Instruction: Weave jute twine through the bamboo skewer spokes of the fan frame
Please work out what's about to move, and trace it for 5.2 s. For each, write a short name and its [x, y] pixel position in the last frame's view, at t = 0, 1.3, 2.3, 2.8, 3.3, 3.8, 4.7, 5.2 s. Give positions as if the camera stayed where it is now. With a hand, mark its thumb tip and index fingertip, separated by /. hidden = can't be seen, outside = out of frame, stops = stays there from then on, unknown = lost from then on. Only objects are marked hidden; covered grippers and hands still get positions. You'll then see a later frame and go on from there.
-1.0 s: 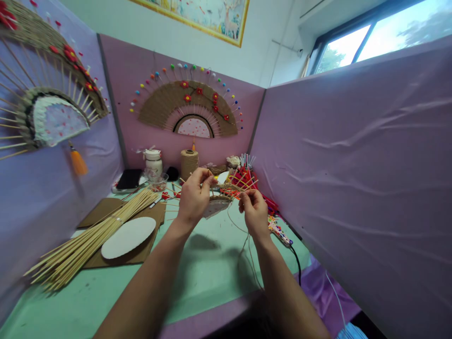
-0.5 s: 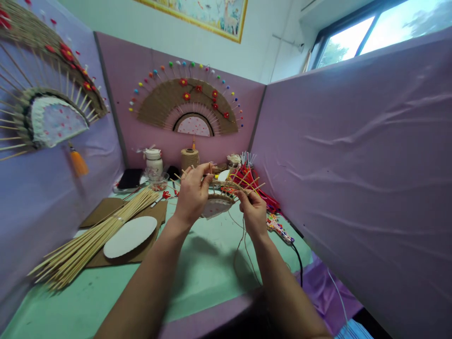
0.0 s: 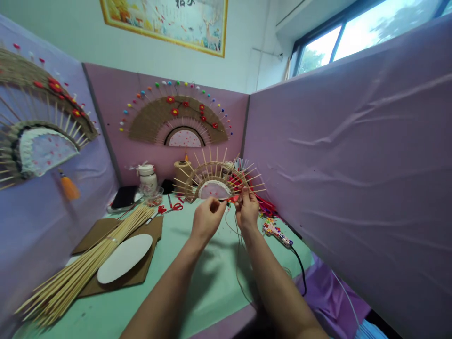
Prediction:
bamboo skewer fan frame: [215, 179] [173, 196] [173, 198] [174, 195] [177, 199] [188, 198] [213, 206] [211, 204]
jute twine strand: [238, 235] [227, 262] [227, 268] [235, 271] [229, 271] [230, 271] [235, 263] [237, 253]
left hand: [225, 201]/[221, 207] [198, 206]/[200, 197] [196, 204]/[198, 197] [201, 205]/[202, 198] [198, 204]/[199, 196] [211, 210]/[211, 206] [212, 211]/[216, 219] [208, 211]/[203, 200]
right hand: [245, 185]/[242, 192] [223, 212]/[222, 216] [218, 219]/[216, 224] [228, 211]/[227, 219] [216, 223]/[216, 228] [222, 217]/[222, 221] [216, 218]/[219, 207] [214, 202]/[217, 196]

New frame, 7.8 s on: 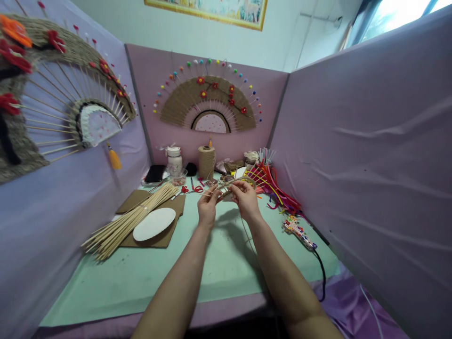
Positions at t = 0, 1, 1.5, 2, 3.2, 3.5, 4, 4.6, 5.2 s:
jute twine strand: [247, 235] [249, 235] [246, 235] [245, 242] [253, 233] [252, 230] [247, 240] [245, 247] [244, 247]
left hand: [219, 190]/[217, 185] [219, 190]/[220, 189] [221, 191]/[220, 186] [222, 191]/[220, 187] [220, 191]/[219, 190] [219, 190]/[219, 190] [216, 189]/[214, 187] [210, 187]/[210, 190] [211, 188]/[209, 190]
right hand: [231, 185]/[234, 184] [222, 177]/[219, 175] [239, 185]/[242, 182] [234, 191]/[237, 187] [236, 175]/[235, 165] [229, 173]/[229, 163] [242, 185]/[244, 185] [234, 184]/[232, 183] [237, 183]/[235, 186]

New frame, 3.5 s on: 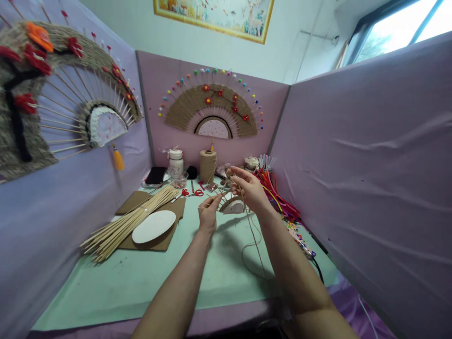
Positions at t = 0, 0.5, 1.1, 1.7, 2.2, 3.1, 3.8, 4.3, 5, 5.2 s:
bamboo skewer fan frame: [232, 199] [232, 200] [229, 199] [229, 199] [228, 199] [227, 207] [227, 208] [228, 210] [231, 212] [231, 213]
jute twine strand: [254, 235] [248, 246] [245, 253] [244, 253] [243, 255] [244, 262] stops
left hand: [221, 195]/[221, 195] [218, 194]/[216, 191] [212, 191]/[212, 195] [213, 192]/[210, 194] [212, 195]/[206, 198] [225, 200]/[210, 186] [226, 200]/[222, 192] [227, 199]/[223, 198] [230, 201]/[226, 199] [231, 203]/[227, 198]
right hand: [233, 178]/[232, 169] [244, 190]/[245, 191] [235, 189]/[234, 188] [239, 188]/[237, 191] [239, 189]/[236, 193] [230, 197]/[228, 200] [232, 198]/[230, 201] [231, 203]/[230, 204] [235, 199]/[237, 207] [235, 198]/[237, 205]

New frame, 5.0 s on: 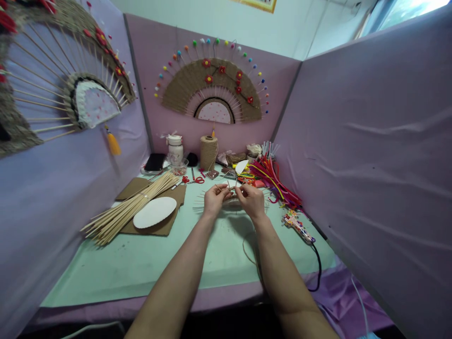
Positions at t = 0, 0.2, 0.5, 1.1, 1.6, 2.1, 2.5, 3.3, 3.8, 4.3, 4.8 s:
jute twine strand: [244, 245] [243, 244] [243, 243] [255, 228] [243, 241] [243, 241] [243, 242] [244, 240] [264, 231] [248, 237] [246, 238]
left hand: [231, 188]/[227, 186] [232, 190]/[228, 185] [233, 187]/[229, 188] [230, 187]/[228, 188] [227, 184]/[224, 186] [224, 183]/[218, 183] [226, 189]/[218, 177] [233, 185]/[222, 171] [234, 185]/[223, 172] stops
right hand: [236, 186]/[238, 194] [237, 185]/[239, 193] [236, 186]/[239, 194] [240, 173]/[238, 177] [248, 187]/[247, 189] [244, 185]/[244, 187] [244, 185]/[243, 187] [249, 187]/[252, 183] [251, 175]/[250, 170] [259, 185]/[256, 181] [255, 194]/[251, 192]

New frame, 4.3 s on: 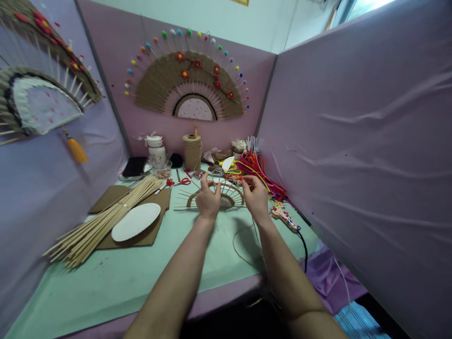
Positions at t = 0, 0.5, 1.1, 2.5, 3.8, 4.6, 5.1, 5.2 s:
left hand: [219, 183]/[207, 173] [217, 186]/[209, 173] [229, 191]/[231, 177] [230, 188]/[220, 171] [225, 189]/[224, 178] [235, 191]/[233, 172] [233, 187]/[226, 164] [232, 187]/[225, 163]
right hand: [243, 181]/[241, 178] [242, 191]/[237, 189] [240, 191]/[236, 190] [254, 184]/[255, 182] [242, 194]/[239, 196] [242, 195]/[238, 198] [245, 193]/[244, 192] [246, 193]/[246, 192]

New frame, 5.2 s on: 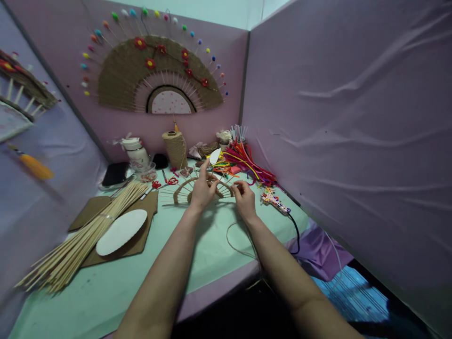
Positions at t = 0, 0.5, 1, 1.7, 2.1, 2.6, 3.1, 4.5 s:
bamboo skewer fan frame: [203, 191] [200, 182] [190, 181] [193, 180] [197, 183] [197, 184] [196, 182] [189, 183]
jute twine strand: [228, 229] [230, 219] [229, 220] [229, 217] [232, 213] [238, 216] [235, 213] [237, 211]
left hand: [217, 181]/[207, 159] [209, 172]/[193, 147] [201, 169]/[184, 140] [199, 163]/[181, 149] [202, 167]/[187, 151] [203, 169]/[196, 158] [197, 165]/[187, 157] [204, 178]/[188, 141]
right hand: [233, 186]/[233, 184] [241, 178]/[238, 179] [241, 168]/[242, 170] [234, 186]/[232, 190] [244, 177]/[243, 179] [246, 171]/[246, 172] [237, 183]/[238, 190] [223, 181]/[219, 183]

